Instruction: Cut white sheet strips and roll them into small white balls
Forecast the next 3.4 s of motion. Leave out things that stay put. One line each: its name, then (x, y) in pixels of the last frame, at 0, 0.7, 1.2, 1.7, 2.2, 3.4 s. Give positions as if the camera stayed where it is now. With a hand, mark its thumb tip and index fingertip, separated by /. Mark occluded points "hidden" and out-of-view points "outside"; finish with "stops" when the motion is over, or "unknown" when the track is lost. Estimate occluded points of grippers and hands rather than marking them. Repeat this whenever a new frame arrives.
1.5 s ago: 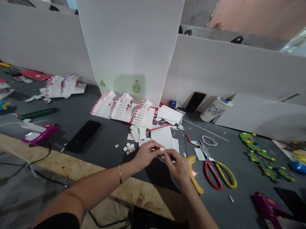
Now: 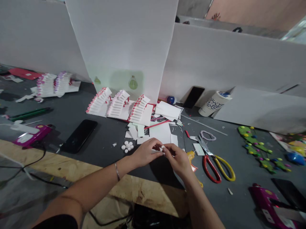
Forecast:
left hand: (163, 154)/(162, 149) (162, 149)/(164, 146) (161, 148)/(162, 146) (162, 150)/(158, 149) (157, 150)/(156, 151) (161, 149)/(162, 148)

